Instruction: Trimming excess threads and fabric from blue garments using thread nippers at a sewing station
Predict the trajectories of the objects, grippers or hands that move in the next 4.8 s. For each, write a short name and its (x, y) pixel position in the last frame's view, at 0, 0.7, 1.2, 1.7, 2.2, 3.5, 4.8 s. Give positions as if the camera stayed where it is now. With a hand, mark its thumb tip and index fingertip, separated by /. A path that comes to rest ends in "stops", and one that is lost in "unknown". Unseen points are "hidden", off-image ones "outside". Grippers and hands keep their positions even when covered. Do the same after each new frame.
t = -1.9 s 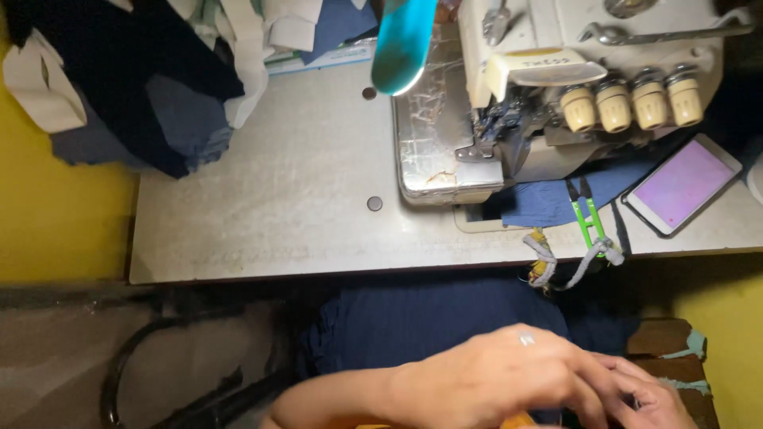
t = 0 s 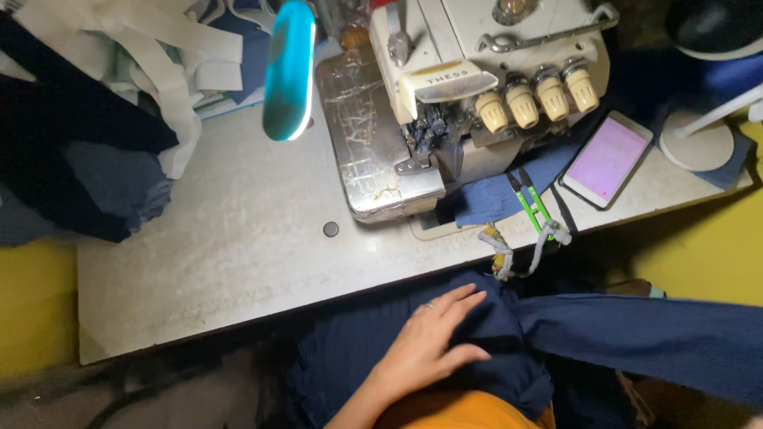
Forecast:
navy garment piece with long strap: (620, 334) (427, 271) (407, 277) (414, 283) (412, 291) (328, 204) (424, 258)
left hand: (486, 356)/(483, 296) (393, 282)/(381, 310) (398, 298)/(395, 257) (415, 295)/(416, 273) (413, 286)/(413, 278) (281, 121)/(283, 119) (404, 165)/(388, 180)
right hand: (742, 370)/(734, 352) (450, 259)/(441, 244) (422, 285)/(419, 277) (425, 285)/(430, 283) (425, 287)/(428, 284) (336, 228)/(350, 208) (443, 349)/(434, 350)

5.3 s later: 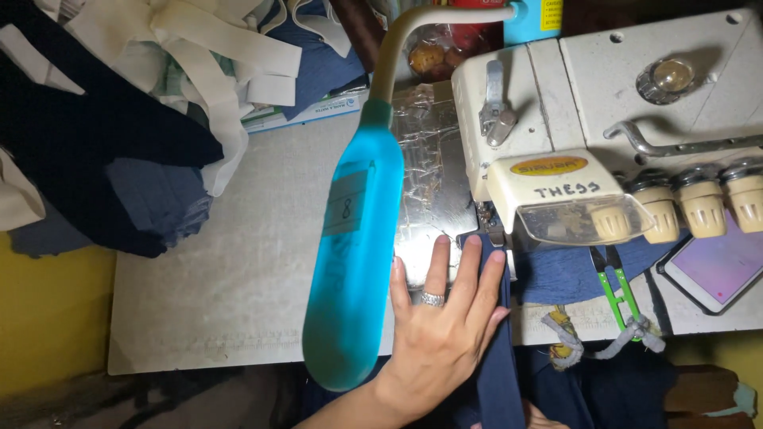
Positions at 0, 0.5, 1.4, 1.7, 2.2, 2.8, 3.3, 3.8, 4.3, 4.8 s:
navy garment piece with long strap: (498, 352) (496, 343) (479, 294) (480, 297) (488, 341) (486, 360) (489, 357) (482, 341) (479, 350) (464, 313)
left hand: (504, 307)/(501, 255) (489, 300)/(480, 246) (453, 185)/(442, 160) (416, 170)/(380, 110) outside/(457, 379) (481, 427)/(509, 423) outside/(479, 381) outside (441, 390)/(456, 378) (431, 325)/(439, 325)

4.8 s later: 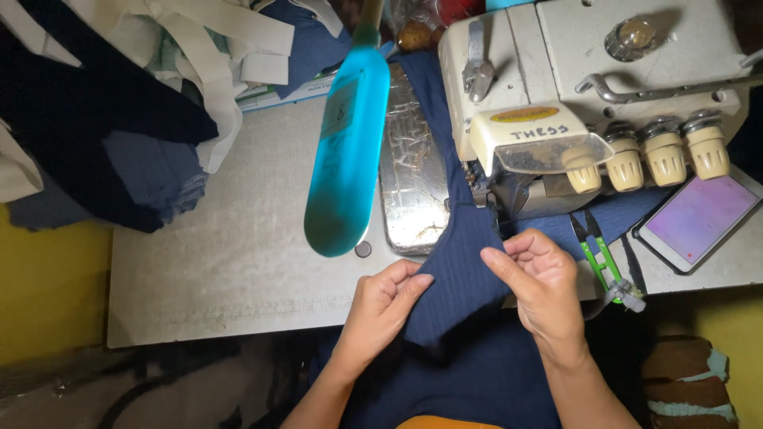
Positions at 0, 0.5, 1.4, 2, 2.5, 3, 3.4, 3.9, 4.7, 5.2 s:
navy garment piece with long strap: (459, 268) (460, 282) (458, 283) (456, 283) (436, 255) (427, 207) (341, 202) (372, 207) (407, 220) (416, 214)
left hand: (428, 278)/(436, 280) (395, 285)/(407, 289) (395, 282)/(406, 282) (383, 282)/(394, 276) (380, 232)/(376, 220) (341, 134)/(353, 138) (345, 129)/(343, 131) (414, 265)/(386, 237) (359, 100)/(363, 77) (306, 222)/(299, 213)
right hand: (486, 254)/(504, 254) (505, 298)/(523, 294) (512, 306)/(529, 302) (530, 306)/(548, 285) (508, 283)/(503, 272) (506, 231)/(484, 216) (495, 259)/(478, 252) (447, 276)/(435, 258) (437, 279)/(445, 258) (607, 377)/(617, 373)

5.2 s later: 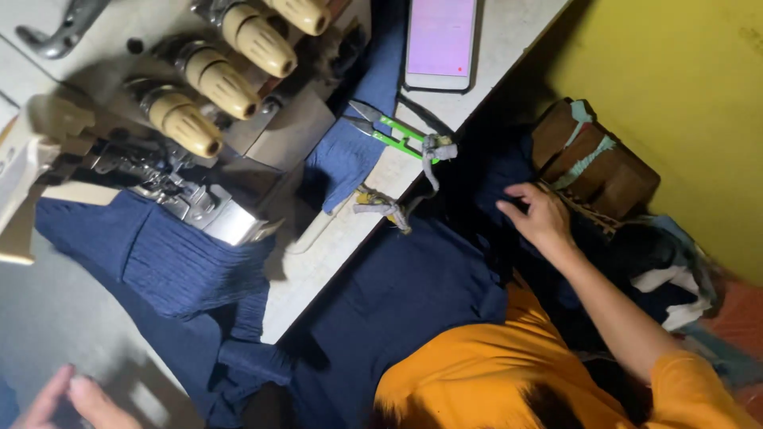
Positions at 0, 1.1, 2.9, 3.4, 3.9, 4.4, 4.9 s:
navy garment piece with long strap: hidden (585, 212) (244, 395) (146, 414) outside outside outside
green thread nippers: (393, 133) (393, 133) (393, 133) (398, 126) (298, 317) (404, 144) (411, 143)
left hand: (77, 368)/(66, 365) (483, 286)/(474, 279) (200, 404)/(192, 406) (89, 398)/outside outside (96, 410)/(103, 404) outside
right hand: (502, 204)/(508, 193) (743, 208)/(759, 195) (484, 157)/(471, 162) (399, 148)/(386, 124) (276, 362)/(284, 330) (378, 179)/(375, 142) (388, 182)/(386, 162)

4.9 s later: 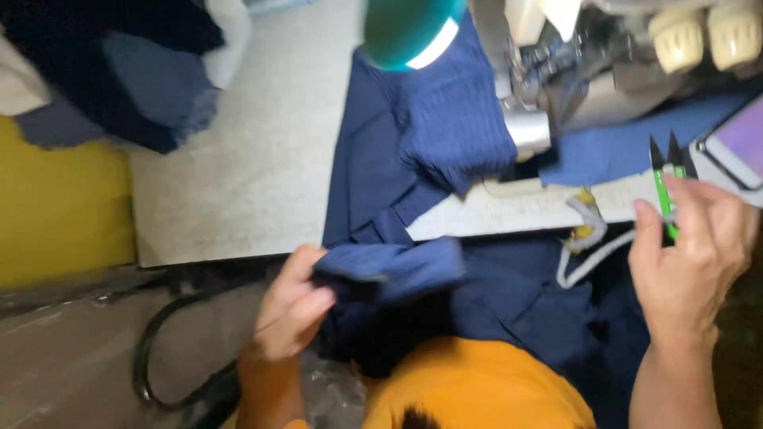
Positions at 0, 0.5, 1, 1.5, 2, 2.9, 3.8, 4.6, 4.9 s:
navy garment piece with long strap: (387, 272) (443, 305) (531, 284) (487, 307) (457, 334) (458, 239) (472, 248) (479, 249) (481, 253)
left hand: (328, 292)/(337, 282) (380, 317)/(376, 308) (560, 382)/(544, 365) (300, 388)/(285, 372) (391, 332)/(320, 342) (504, 181)/(514, 151) (497, 219)/(474, 214) (477, 214)/(504, 214) (479, 212)/(501, 209)
right hand: (637, 201)/(659, 184) (505, 294)/(528, 299) (575, 254)/(548, 223) (736, 269)/outside (509, 308)/(494, 302) (500, 217)/(501, 205) (548, 179)/(513, 201) (528, 194)/(501, 199) (533, 197)/(496, 201)

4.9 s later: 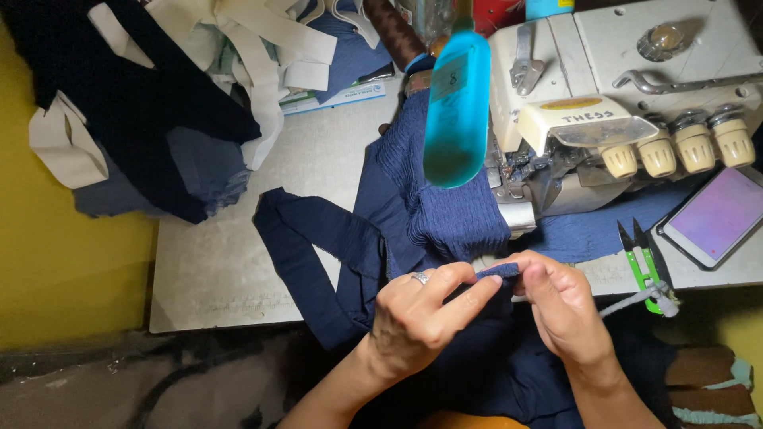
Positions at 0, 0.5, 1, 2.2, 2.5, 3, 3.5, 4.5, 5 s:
navy garment piece with long strap: (483, 319) (461, 260) (445, 234) (417, 242) (407, 260) (386, 231) (497, 229) (468, 237) (461, 241)
left hand: (480, 283)/(497, 281) (454, 228)/(459, 220) (431, 199)/(447, 193) (422, 130)/(446, 114) (470, 175)/(465, 163) (481, 212)/(487, 185) (502, 249)/(520, 216) (525, 269)/(527, 262) (535, 278)/(526, 279)
right hand: (522, 272)/(493, 275) (495, 198)/(498, 203) (518, 189)/(526, 215) (513, 225)/(512, 237) (510, 215)/(484, 185) (489, 233)/(502, 197) (511, 281)/(516, 279) (546, 300)/(525, 264) (529, 303)/(518, 269)

